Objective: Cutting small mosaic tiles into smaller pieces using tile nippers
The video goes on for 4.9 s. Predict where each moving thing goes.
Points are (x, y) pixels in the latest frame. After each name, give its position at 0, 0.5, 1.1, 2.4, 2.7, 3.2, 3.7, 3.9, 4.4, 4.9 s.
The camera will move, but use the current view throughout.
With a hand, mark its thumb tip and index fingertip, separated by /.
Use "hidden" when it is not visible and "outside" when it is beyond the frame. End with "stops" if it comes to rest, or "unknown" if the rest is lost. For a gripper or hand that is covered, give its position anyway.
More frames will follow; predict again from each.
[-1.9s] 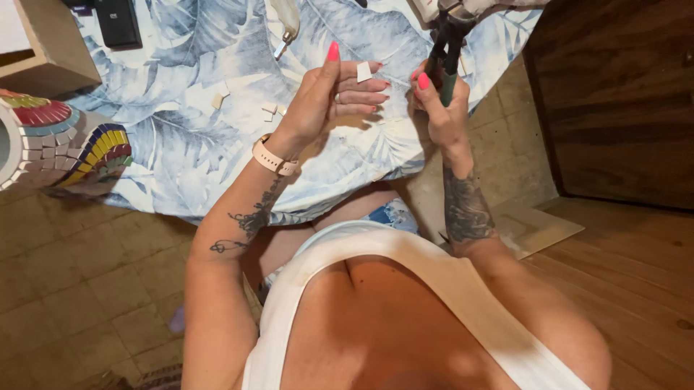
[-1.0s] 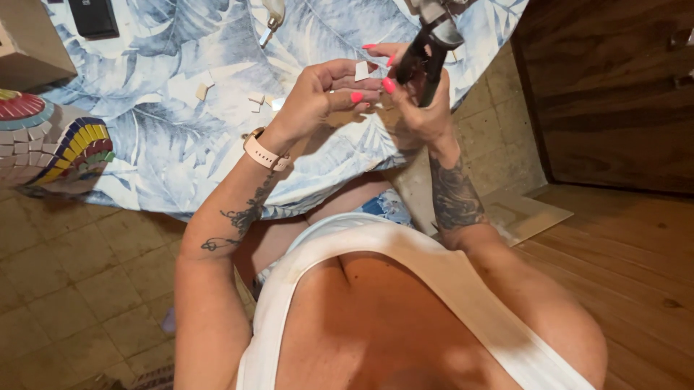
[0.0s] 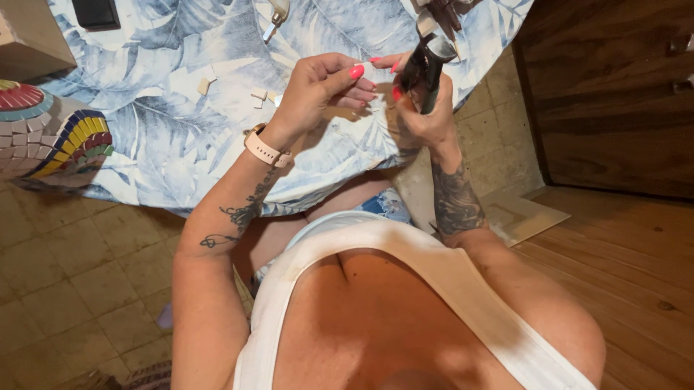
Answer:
green-handled tile nippers: (427, 63) (419, 70) (420, 68) (409, 93) (410, 94) (412, 95) stops
small white tile piece: (364, 63) (375, 80) (377, 89) (370, 80) (371, 82) (373, 84) (375, 85) (376, 88) stops
left hand: (361, 72)/(364, 78) (371, 79)/(359, 96) (374, 80)/(365, 106) (364, 76)/(353, 94) (366, 78)/(351, 95) (366, 81)/(356, 99) (369, 82)/(355, 101) (370, 84)/(357, 102) (373, 87)/(358, 104) (372, 88)/(364, 103)
right hand: (400, 92)/(398, 80) (373, 100)/(393, 76) (374, 94)/(386, 75) (441, 106)/(430, 84) (439, 104)/(432, 91) (446, 107)/(437, 100) (447, 106)/(434, 94) (448, 109)/(432, 90) (447, 107)/(434, 99) (447, 107)/(436, 101)

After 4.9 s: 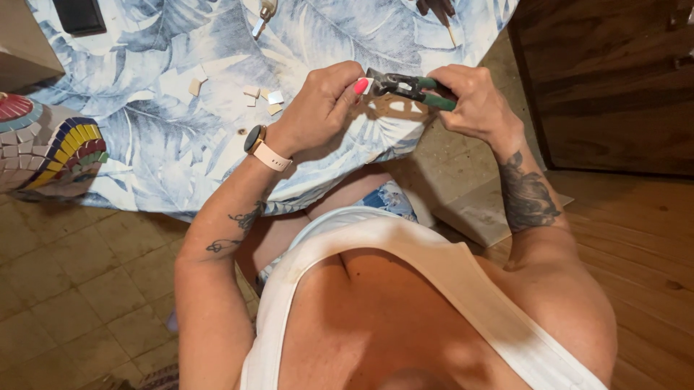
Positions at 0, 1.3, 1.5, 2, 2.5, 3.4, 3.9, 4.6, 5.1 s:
green-handled tile nippers: (408, 88) (424, 33) (418, 38) (410, 39) (385, 73) (412, 60) (407, 84) (403, 80) (411, 80)
small white tile piece: (368, 86) hidden hidden hidden (337, 93) (353, 81) (362, 74) (356, 72) (367, 72)
left hand: (361, 81)/(355, 96) (249, 114)/(224, 118) (229, 119)/(232, 114) (241, 98)/(239, 98) (333, 93)/(331, 105) (363, 58)/(351, 83) (357, 64)/(348, 81) (351, 65)/(341, 84) (359, 69)/(353, 83)
right hand: (441, 96)/(429, 90) (387, 71)/(384, 62) (387, 73)/(383, 65) (372, 85)/(376, 67) (341, 99)/(350, 80) (428, 83)/(414, 56) (441, 98)/(427, 82) (444, 92)/(436, 83) (445, 88)/(447, 87)

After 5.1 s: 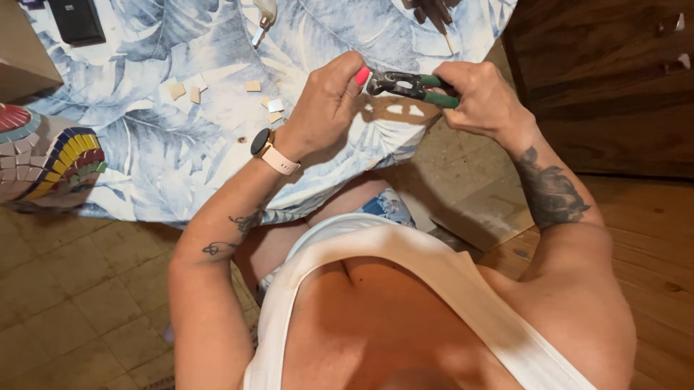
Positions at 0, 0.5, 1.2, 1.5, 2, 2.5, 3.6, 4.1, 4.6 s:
green-handled tile nippers: (410, 86) (412, 86) (408, 90) (408, 90) (408, 90) (407, 91) (406, 70) stops
left hand: (360, 75)/(354, 89) (364, 75)/(356, 90) (363, 74)/(352, 92) (363, 74)/(350, 91) (361, 76)/(354, 94) (363, 76)/(352, 91) (359, 74)/(363, 99) (368, 75)/(359, 106) (359, 73)/(353, 96)
right hand: (444, 93)/(445, 92) (445, 96)/(434, 86) (443, 103)/(432, 93) (447, 107)/(430, 93) (438, 98)/(430, 96) (441, 104)/(427, 95) (369, 89)/(388, 72) (375, 91)/(384, 73) (412, 95)/(405, 65)

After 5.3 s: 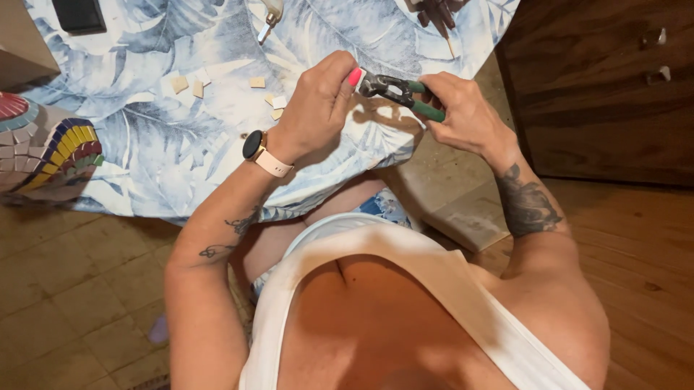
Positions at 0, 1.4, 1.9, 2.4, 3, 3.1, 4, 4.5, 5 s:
small white tile piece: (360, 78) (365, 84) (365, 87) (365, 88) (365, 90) (364, 90) (366, 89) stops
left hand: (355, 73)/(348, 87) (360, 79)/(351, 93) (361, 81)/(352, 96) (360, 82)/(353, 95) (361, 84)/(353, 98) (361, 85)/(352, 99) (362, 85)/(355, 97) (363, 89)/(356, 100) (368, 88)/(362, 99)
right hand: (425, 106)/(421, 103) (435, 105)/(422, 96) (436, 109)/(424, 103) (438, 111)/(422, 98) (441, 117)/(425, 108) (441, 117)/(427, 110) (439, 113)/(421, 104) (434, 118)/(426, 111) (438, 120)/(433, 114)

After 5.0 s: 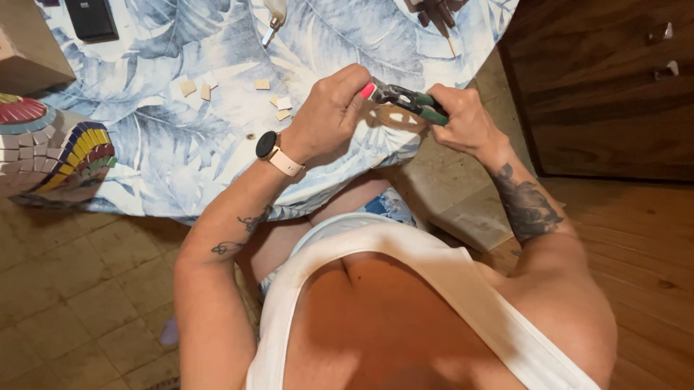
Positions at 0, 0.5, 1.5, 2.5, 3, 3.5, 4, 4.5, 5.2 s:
right hand: (441, 118)/(435, 112) (438, 117)/(424, 107) (434, 116)/(424, 112) (439, 118)/(425, 107) (439, 119)/(424, 109) (435, 115)/(423, 106) (439, 118)/(424, 105) (438, 120)/(428, 112) (434, 116)/(422, 103)

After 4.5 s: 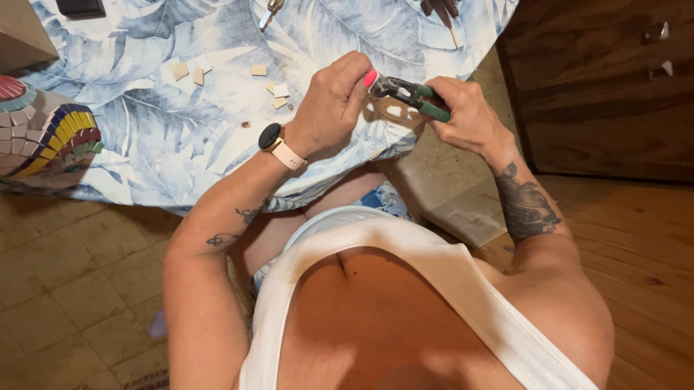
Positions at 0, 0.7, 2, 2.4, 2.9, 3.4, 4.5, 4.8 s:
green-handled tile nippers: (410, 94) (412, 94) (413, 96) (412, 96) (412, 92) (412, 95) (416, 74) (421, 73)
left hand: (370, 73)/(363, 88) (370, 74)/(363, 89) (371, 78)/(364, 92) (369, 79)/(363, 93) (371, 75)/(365, 86) (372, 78)/(365, 90) (376, 78)/(365, 104) (362, 68)/(350, 86)
right hand: (439, 113)/(430, 105) (436, 109)/(423, 96) (434, 110)/(424, 98) (441, 114)/(436, 110) (442, 111)/(429, 102) (437, 109)/(430, 106) (374, 89)/(389, 73) (443, 96)/(432, 73)

